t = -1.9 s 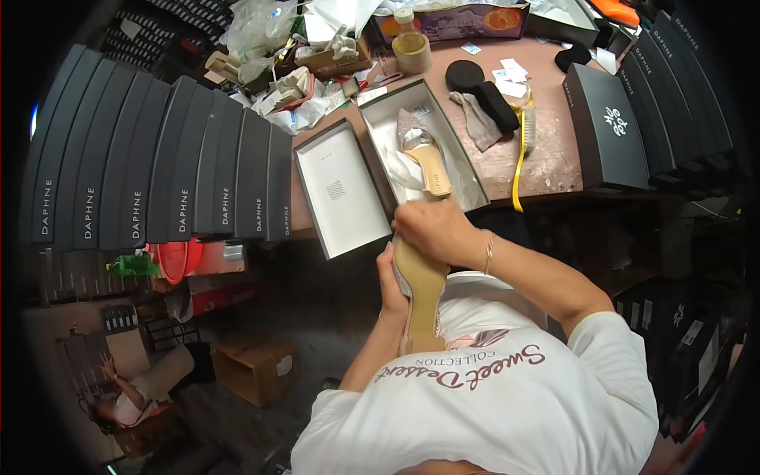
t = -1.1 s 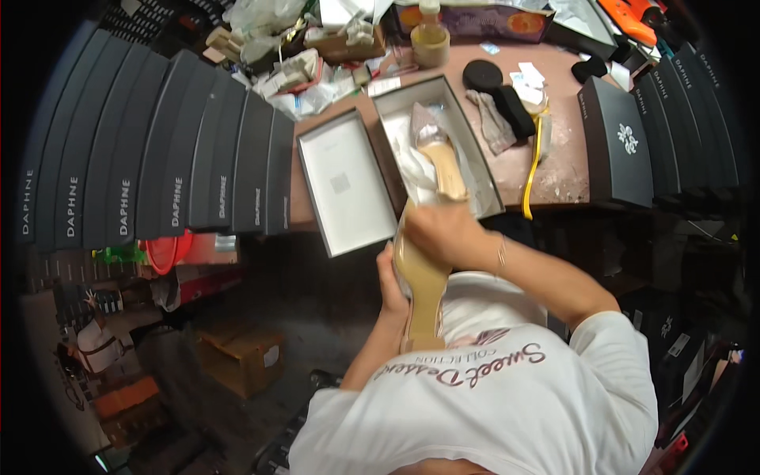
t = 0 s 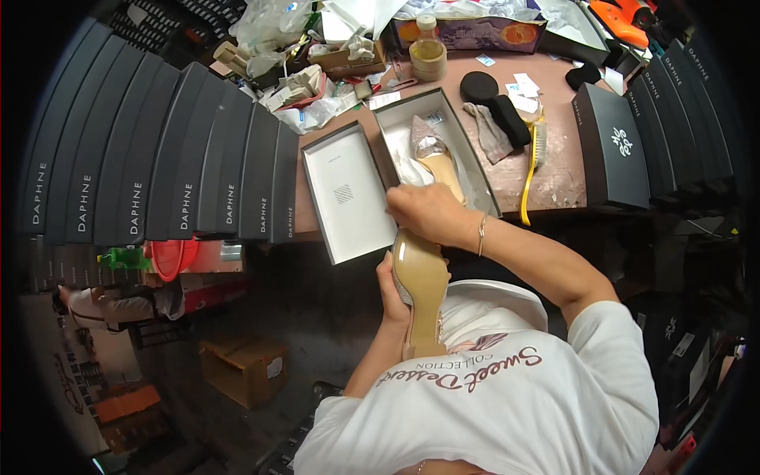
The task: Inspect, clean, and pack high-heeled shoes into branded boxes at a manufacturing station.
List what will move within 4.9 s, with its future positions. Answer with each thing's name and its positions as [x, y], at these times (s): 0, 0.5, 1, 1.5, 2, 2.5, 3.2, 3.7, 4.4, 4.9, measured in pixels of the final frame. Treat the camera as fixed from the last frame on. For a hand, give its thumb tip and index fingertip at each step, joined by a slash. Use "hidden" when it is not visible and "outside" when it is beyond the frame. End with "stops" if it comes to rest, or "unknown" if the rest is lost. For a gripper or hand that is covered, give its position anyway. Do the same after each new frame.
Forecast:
glittery pointed high-heeled shoe: [423, 285] [423, 288] [415, 293] [418, 289] [404, 289] [400, 287] [403, 281] [391, 265] [412, 275] [363, 122]
small yellowish cleaning wad: hidden hidden hidden hidden [424, 307] [433, 291] [448, 264] [448, 195] hidden hidden
left hand: [390, 253]/[428, 247] [385, 260]/[418, 247] [371, 263]/[409, 245] [390, 276]/[420, 266] [402, 277]/[409, 271] [404, 279]/[407, 271] [355, 287]/[420, 267] [342, 270]/[418, 254] [379, 270]/[438, 266] [383, 159]/[339, 120]
right hand: [405, 262]/[408, 250] [432, 270]/[436, 263] [414, 270]/[411, 256] [408, 265]/[408, 253] [434, 321]/[435, 315] [431, 343]/[431, 334] [452, 270]/[455, 264] [444, 194]/[448, 191] [419, 251]/[424, 246] [460, 219]/[464, 207]

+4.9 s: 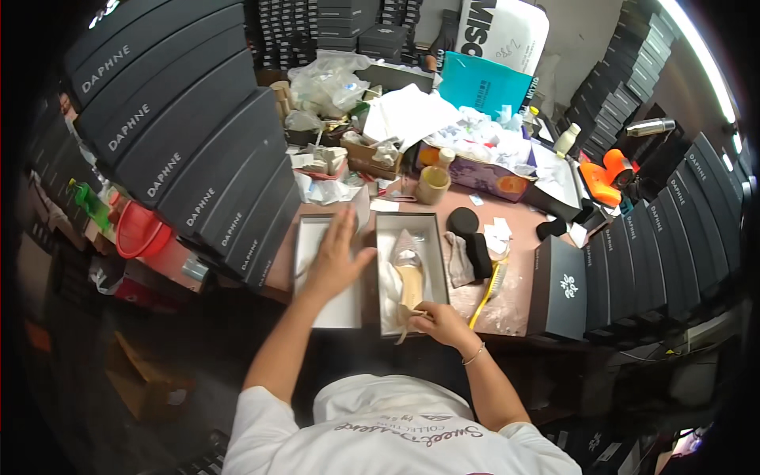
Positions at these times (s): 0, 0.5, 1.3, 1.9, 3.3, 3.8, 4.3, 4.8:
glittery pointed high-heeled shoe: [410, 274] [432, 264] [379, 367] [363, 366] [356, 367] stops
left hand: [371, 252]/[350, 206] [349, 281]/[395, 278] [351, 341]/[399, 355] [346, 324]/[378, 323] [344, 329]/[377, 331] [333, 333]/[364, 330] [334, 327]/[367, 325] [340, 328]/[372, 326]
right hand: [413, 320]/[418, 312] [483, 289]/[460, 288] [411, 285]/[404, 292] [371, 331]/[378, 327] [375, 353]/[380, 350] [358, 321]/[362, 314] [362, 373]/[366, 372] [375, 376]/[379, 369]

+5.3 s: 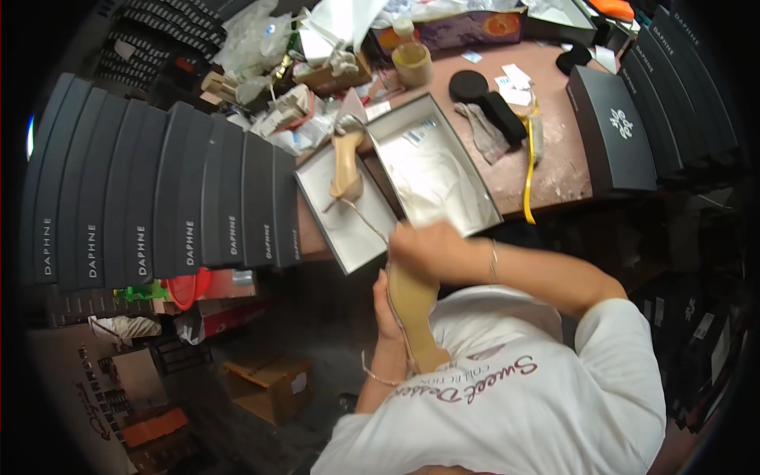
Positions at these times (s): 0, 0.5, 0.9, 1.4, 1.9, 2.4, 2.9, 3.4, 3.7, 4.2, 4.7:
glittery pointed high-heeled shoe: [413, 303] [414, 296] [404, 292] [389, 317] [388, 312] [367, 290] [380, 262] [424, 259] [401, 263] [370, 249] [408, 256]
small yellowish cleaning wad: hidden hidden hidden hidden hidden [454, 262] [483, 120] [476, 127] stops
left hand: [377, 272]/[411, 252] [377, 271]/[414, 257] [366, 269]/[401, 248] [346, 297]/[371, 280] [347, 294]/[372, 280] [316, 272]/[341, 235] [326, 246]/[366, 200] [391, 268]/[381, 222] [361, 265]/[390, 235] [359, 229]/[379, 196] [387, 233]/[423, 202]
right hand: [400, 258]/[407, 249] [395, 292]/[399, 285] [413, 311]/[414, 308] [426, 340]/[429, 334] [427, 347]/[424, 338] [451, 266]/[451, 264] [477, 135]/[479, 93] [428, 293]/[437, 288] [450, 295]/[444, 285] [444, 333]/[422, 287] [443, 343]/[421, 313]

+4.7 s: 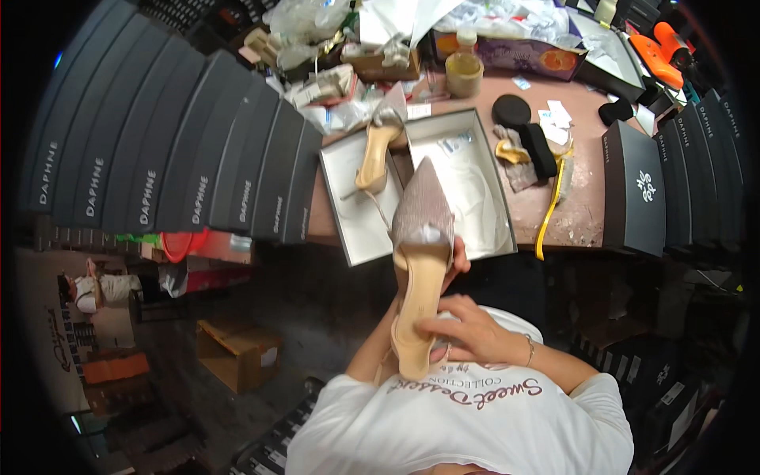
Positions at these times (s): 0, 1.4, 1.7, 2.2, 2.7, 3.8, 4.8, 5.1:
glittery pointed high-heeled shoe: [423, 264] [485, 207] [486, 206] [487, 208] [485, 205] [475, 214] [458, 279] [464, 235]
left hand: [407, 236]/[449, 214] [454, 279]/[452, 271] [452, 277]/[455, 267] [460, 275]/[467, 255] [456, 274]/[459, 253] [454, 219]/[450, 192] [446, 299]/[451, 260] [457, 260]/[447, 230]
right hand: [436, 356]/[423, 322] [479, 282]/[486, 250] [474, 282]/[475, 258] [475, 287]/[492, 273] [483, 278]/[487, 273] [505, 254]/[505, 258] [466, 282]/[494, 210] [459, 282]/[466, 235]

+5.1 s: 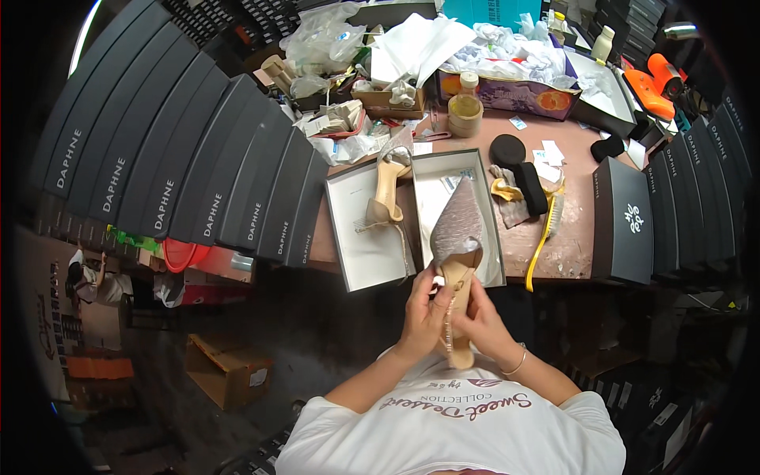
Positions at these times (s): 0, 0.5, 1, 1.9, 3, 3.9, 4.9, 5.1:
glittery pointed high-heeled shoe: [389, 177] [386, 183] [418, 299] [421, 311] [419, 316] [411, 328] [433, 337] [416, 335]
glittery pointed high-heeled shoe: [457, 268] [494, 262] [487, 290] [484, 303] [461, 218] stops
white touch-up marker pen: hidden hidden hidden hidden hidden [422, 122] [574, 240] [535, 282]
small gray marker cap: hidden hidden hidden hidden hidden [391, 142] [433, 279] [407, 279]
left hand: [450, 290]/[441, 262] [384, 184]/[380, 178] [403, 276]/[407, 261] [413, 293]/[418, 279] [393, 291]/[402, 248] [400, 263]/[401, 237] [422, 275]/[432, 294] [401, 276]/[415, 293]
right hand: [452, 310]/[460, 268] [494, 286]/[490, 265] [494, 288]/[483, 283] [490, 305]/[482, 296] [423, 278]/[420, 250] [448, 102]/[447, 102] [604, 202]/[584, 195] [565, 236]/[527, 248]

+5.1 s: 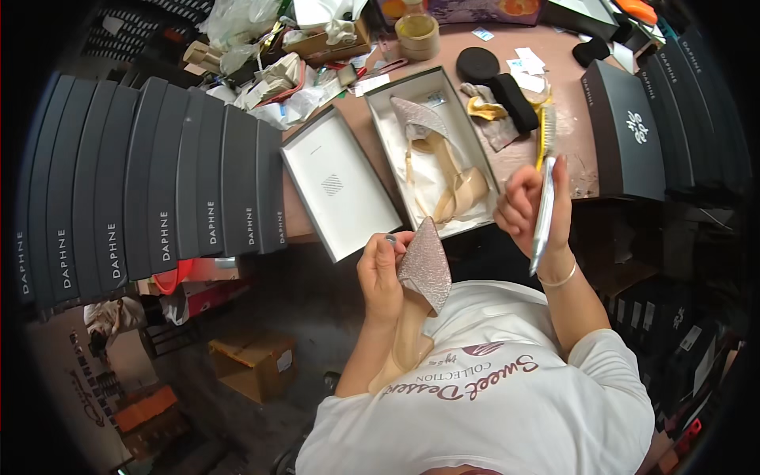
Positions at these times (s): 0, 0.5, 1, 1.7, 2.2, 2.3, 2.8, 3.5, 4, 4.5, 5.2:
glittery pointed high-heeled shoe: [416, 299] [406, 306] stops
white touch-up marker pen: [543, 216] [505, 244] [493, 273] [485, 271] [484, 271] [490, 255] [495, 264] [485, 269] [494, 256] [484, 267] [487, 262]
small gray marker cap: [389, 239] [370, 250] stops
left hand: [380, 238]/[402, 252] [353, 251]/[382, 261] stops
right hand: [568, 155]/[526, 176] [498, 244]/[488, 235] [445, 279]/[460, 265] [437, 278]/[450, 265] [439, 274]/[452, 260] [446, 263]/[459, 249] [441, 271]/[455, 261] [431, 277]/[446, 265] [445, 265]/[456, 253] [433, 276]/[446, 265] [437, 272]/[449, 261]

